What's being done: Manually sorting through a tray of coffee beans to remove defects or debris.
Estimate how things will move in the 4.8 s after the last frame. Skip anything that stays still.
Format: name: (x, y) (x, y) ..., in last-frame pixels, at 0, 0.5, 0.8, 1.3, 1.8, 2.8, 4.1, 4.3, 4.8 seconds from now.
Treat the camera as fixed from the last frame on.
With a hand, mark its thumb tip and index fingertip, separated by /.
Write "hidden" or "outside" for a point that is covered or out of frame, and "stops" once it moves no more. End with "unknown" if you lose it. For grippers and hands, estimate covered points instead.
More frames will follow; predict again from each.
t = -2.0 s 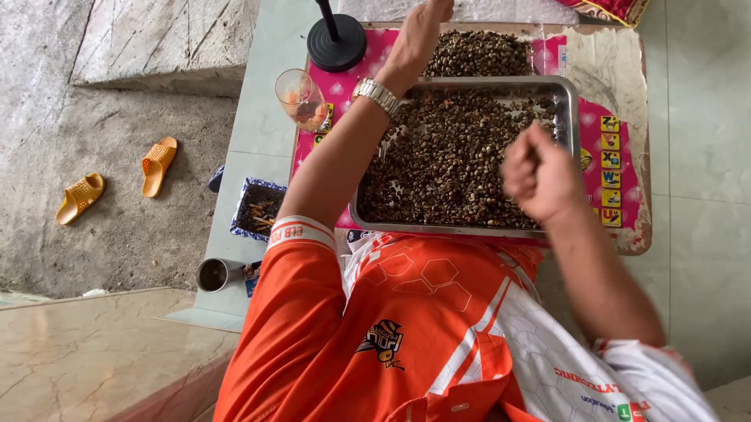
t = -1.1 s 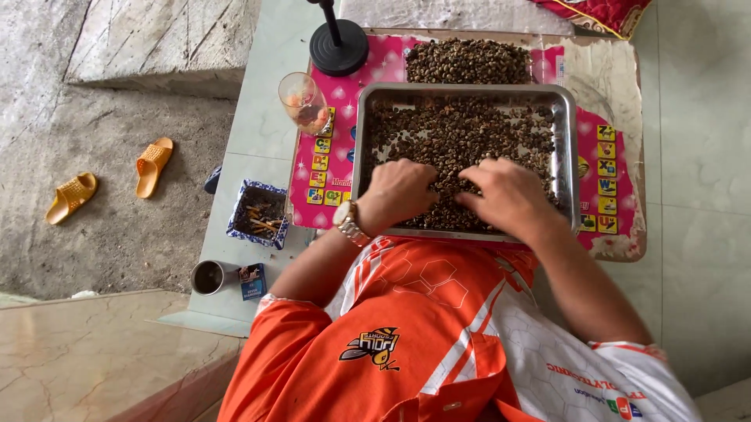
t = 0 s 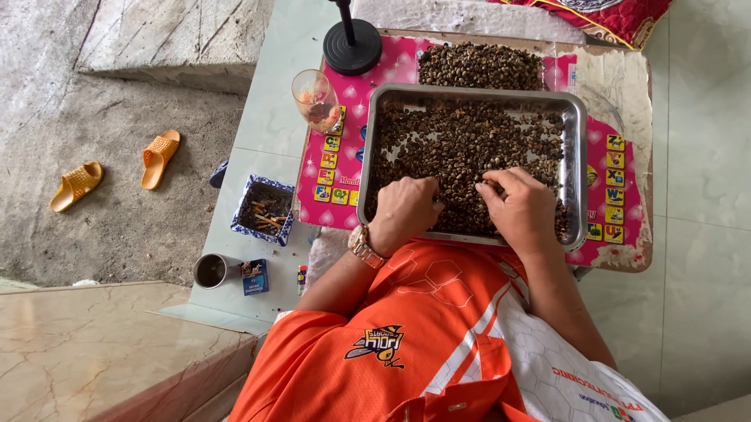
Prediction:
left hand: (441, 204)/(433, 199) (441, 189)/(440, 191) (415, 166)/(426, 165) (444, 212)/(438, 206) (439, 168)/(441, 179) (434, 173)/(445, 179) (444, 156)/(454, 160) (441, 193)/(435, 201) (435, 194)/(439, 195)
right hand: (482, 184)/(485, 176) (466, 206)/(468, 203) (475, 184)/(474, 180) (502, 177)/(497, 172) (461, 208)/(465, 200) (506, 165)/(486, 174) outside/(533, 26) (517, 52)/(522, 45) (455, 212)/(460, 208)

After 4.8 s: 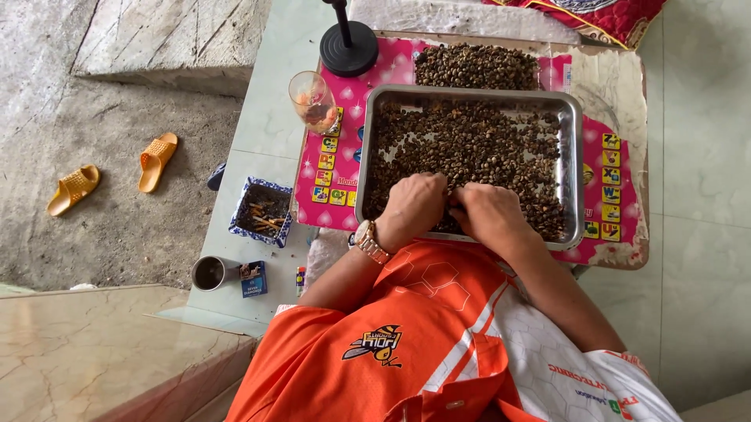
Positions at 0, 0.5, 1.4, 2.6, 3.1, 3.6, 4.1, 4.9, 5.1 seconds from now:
left hand: (434, 195)/(438, 196) (431, 165)/(435, 160) (436, 191)/(435, 191) (449, 194)/(444, 195) (446, 187)/(443, 187) (447, 178)/(445, 177) (449, 194)/(446, 198) (436, 87)/(436, 126) (448, 11)/(457, 44)
right hand: (455, 213)/(459, 209) (499, 168)/(490, 171) (456, 205)/(457, 201) (466, 177)/(467, 183) (457, 210)/(458, 199) (502, 174)/(494, 177) (486, 173)/(472, 180) (545, 101)/(519, 128) (576, 8)/(548, 36)

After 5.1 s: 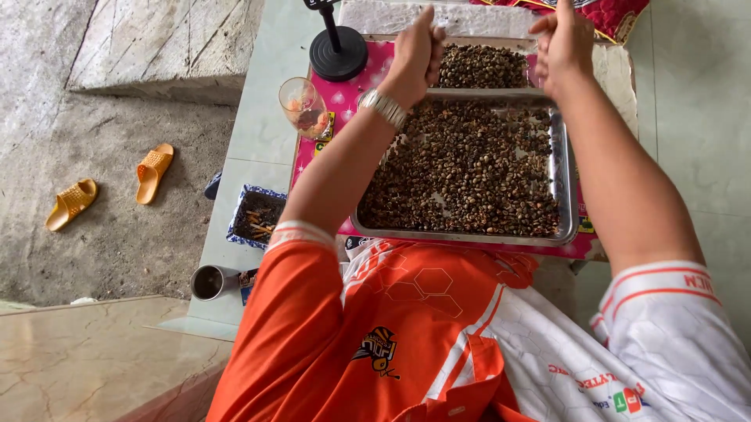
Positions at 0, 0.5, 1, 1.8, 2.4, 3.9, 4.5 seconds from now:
left hand: (431, 10)/(441, 42) (446, 126)/(442, 129) (442, 207)/(440, 197) (438, 205)/(436, 197) (440, 191)/(439, 190) (444, 180)/(442, 189) (437, 189)/(434, 197)
right hand: (559, 2)/(533, 31) (480, 143)/(486, 136) (456, 211)/(460, 200) (461, 194)/(461, 194) (455, 199)/(458, 197) (453, 193)/(463, 178) (465, 189)/(466, 188)

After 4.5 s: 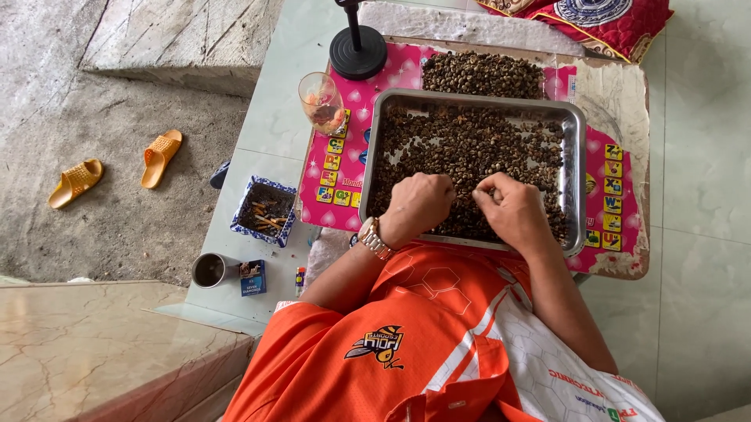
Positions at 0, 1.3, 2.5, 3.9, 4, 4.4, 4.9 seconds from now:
left hand: (448, 194)/(444, 202) (470, 11)/(471, 33) (452, 190)/(452, 195) (434, 194)/(433, 192) (439, 204)/(437, 202) (450, 204)/(446, 207) (427, 176)/(428, 178)
right hand: (477, 197)/(477, 196) (514, 88)/(519, 73) (500, 193)/(494, 193) (462, 212)/(459, 201) (462, 211)/(462, 204) (470, 200)/(475, 202) (509, 180)/(501, 182)

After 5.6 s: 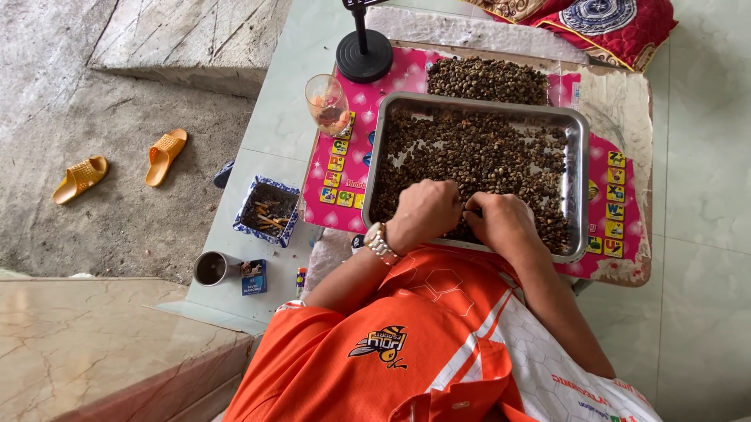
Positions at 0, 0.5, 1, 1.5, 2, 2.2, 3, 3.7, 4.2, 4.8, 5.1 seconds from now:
handful of coffee beans: (513, 198) (515, 198) (519, 199) (522, 201) (526, 202) (532, 203) hidden hidden hidden hidden hidden
left hand: (453, 201)/(449, 204) (442, 182)/(453, 180) (463, 213)/(462, 211) (442, 206)/(442, 206) (463, 213)/(458, 217) (451, 184)/(454, 192) (502, 43)/(498, 54) (451, 201)/(450, 195) (440, 187)/(433, 190) (428, 186)/(429, 190) (443, 186)/(445, 193)
right hand: (468, 213)/(468, 210) (520, 184)/(510, 187) (485, 201)/(484, 196) (460, 205)/(464, 207) (530, 180)/(512, 194) (537, 177)/(519, 197) (568, 16)/(530, 34) (468, 207)/(472, 204) (476, 203)/(482, 194) (469, 207)/(473, 199) (508, 182)/(506, 184)

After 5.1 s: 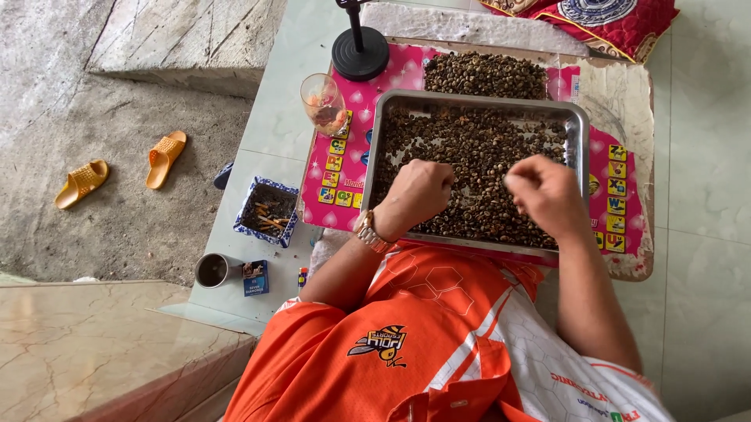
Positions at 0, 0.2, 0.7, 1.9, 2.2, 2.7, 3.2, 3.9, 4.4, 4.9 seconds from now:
left hand: (444, 184)/(447, 191) (451, 176)/(459, 184) (460, 194)/(471, 200) (451, 203)/(447, 194) (460, 208)/(454, 203) (440, 177)/(448, 186) (453, 189)/(449, 191) (509, 168)/(515, 142) (453, 181)/(453, 171) (461, 215)/(460, 209)
right hand: (510, 179)/(508, 181) (550, 180)/(538, 179) (530, 175)/(528, 198) (484, 189)/(486, 197) (477, 195)/(491, 206) (467, 210)/(471, 199) (484, 191)/(480, 191) (520, 124)/(505, 150) (548, 33)/(533, 33) (473, 225)/(475, 207)

